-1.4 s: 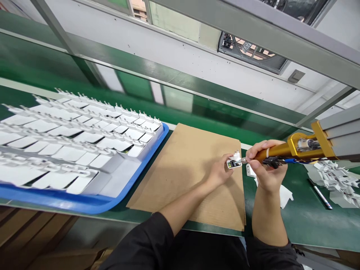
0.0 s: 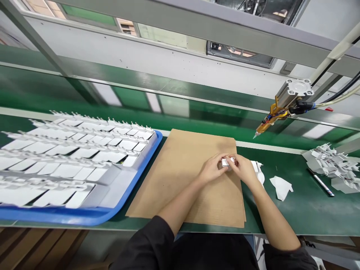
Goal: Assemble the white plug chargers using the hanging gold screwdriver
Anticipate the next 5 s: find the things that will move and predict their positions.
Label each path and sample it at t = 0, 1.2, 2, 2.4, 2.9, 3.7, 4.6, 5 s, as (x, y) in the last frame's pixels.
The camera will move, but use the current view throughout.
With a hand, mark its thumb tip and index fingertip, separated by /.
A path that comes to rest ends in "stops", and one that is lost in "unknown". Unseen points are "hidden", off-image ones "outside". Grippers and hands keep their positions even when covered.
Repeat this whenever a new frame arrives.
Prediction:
white plug charger: (227, 162) (227, 163) (229, 166) (234, 162) (210, 149) (118, 173) (129, 161) (129, 161)
left hand: (227, 168)/(230, 156) (228, 167)/(228, 162) stops
right hand: (229, 159)/(228, 158) (230, 161)/(228, 160) (229, 163)/(228, 163) (229, 163)/(232, 165) (200, 149)/(209, 156) (113, 175)/(122, 166) (132, 158)/(139, 148) (246, 166)/(245, 156)

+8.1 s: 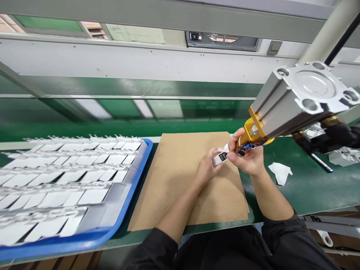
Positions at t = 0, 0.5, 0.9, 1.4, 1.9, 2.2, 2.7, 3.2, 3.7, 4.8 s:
hanging gold screwdriver: (256, 130) (257, 130) (256, 130) (256, 130) (256, 129) (256, 130) (251, 126) (250, 125) (248, 126) (245, 132)
right hand: (223, 154)/(235, 140) (227, 154)/(233, 143) (227, 153)/(232, 145) (225, 150)/(234, 141) (225, 150)/(234, 142) (226, 153)/(234, 142) (217, 153)/(226, 138) (210, 153)/(219, 136) (207, 157)/(221, 138) (207, 161)/(219, 142)

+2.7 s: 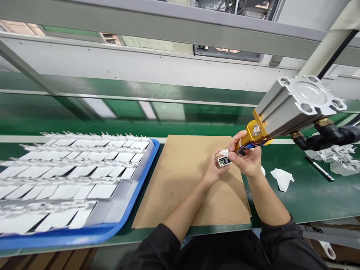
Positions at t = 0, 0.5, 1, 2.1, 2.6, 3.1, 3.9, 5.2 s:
right hand: (226, 154)/(234, 140) (221, 153)/(229, 138) (219, 156)/(231, 139) (219, 159)/(230, 143) (221, 159)/(231, 144) (221, 158)/(232, 143) (223, 160)/(232, 143) (226, 149)/(233, 132)

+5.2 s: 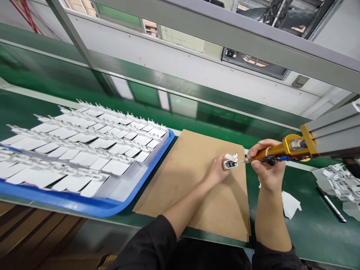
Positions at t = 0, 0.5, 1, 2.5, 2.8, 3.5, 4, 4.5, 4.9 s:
hanging gold screwdriver: (297, 147) (299, 138) (300, 133) stops
white plug charger: hidden (230, 166) (231, 166) (233, 171) (234, 171) (238, 170) (211, 158) (134, 175) (132, 171)
right hand: (249, 160)/(260, 145) (260, 150)/(275, 137) (254, 170)/(264, 162) (234, 169)/(233, 169) (233, 169)/(233, 167) (236, 170)/(238, 168) (212, 159)/(214, 151) (131, 178)/(126, 172) (129, 171)/(133, 157)

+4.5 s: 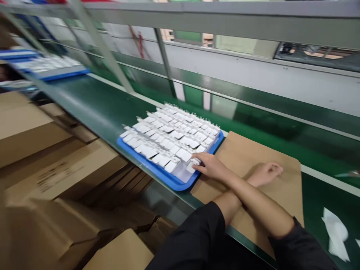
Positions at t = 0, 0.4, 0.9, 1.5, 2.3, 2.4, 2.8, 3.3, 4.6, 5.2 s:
lidded cardboard box: (121, 254) (121, 254) (121, 254) (121, 254) (121, 254) (121, 254) hidden outside hidden hidden
left hand: (282, 169)/(280, 169) (274, 167)/(273, 168) (274, 168)/(271, 168) (266, 157)/(265, 156) outside outside unknown
right hand: (191, 166)/(188, 160) (188, 160)/(190, 149) (204, 174)/(206, 162) (265, 168)/(263, 161) unknown

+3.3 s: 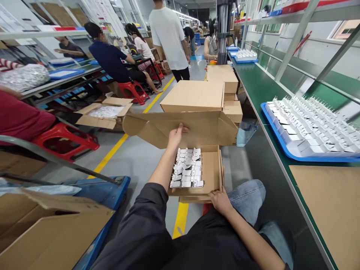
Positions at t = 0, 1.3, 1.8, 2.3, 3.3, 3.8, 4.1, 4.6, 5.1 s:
lidded cardboard box: (194, 164) hidden hidden (199, 169) hidden hidden (196, 167) (200, 172) (207, 178)
row of white chargers: (197, 167) (197, 178) (197, 175) (198, 175) (201, 195) (199, 175) (200, 174) (218, 173) (239, 179)
right hand: (212, 196)/(209, 198) (196, 194)/(198, 186) (196, 196)/(198, 189) (199, 194)/(201, 189) (202, 193)/(203, 188) (201, 195)/(203, 188) (201, 196)/(204, 187) (216, 203)/(220, 182) (231, 212)/(237, 190)

